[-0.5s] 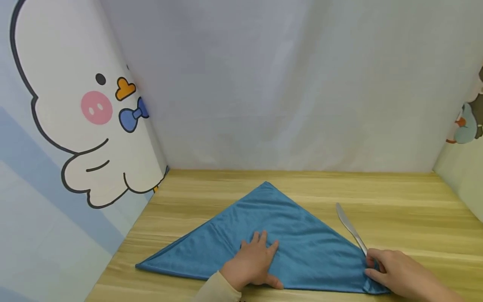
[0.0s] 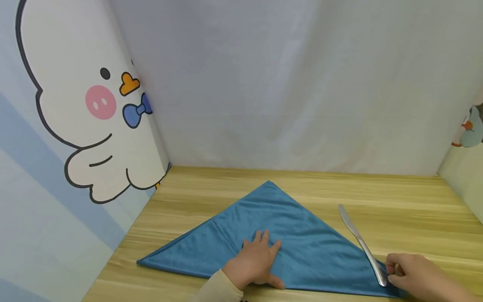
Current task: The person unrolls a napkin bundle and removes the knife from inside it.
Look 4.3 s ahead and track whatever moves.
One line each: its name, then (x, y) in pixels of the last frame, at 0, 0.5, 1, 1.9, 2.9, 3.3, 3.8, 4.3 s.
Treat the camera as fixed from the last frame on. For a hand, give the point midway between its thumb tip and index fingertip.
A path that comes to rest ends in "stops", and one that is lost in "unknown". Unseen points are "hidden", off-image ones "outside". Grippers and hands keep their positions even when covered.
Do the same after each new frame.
right hand: (376, 268) (388, 275) (398, 282) (363, 260) (367, 265) (365, 265) (362, 256) (363, 254)

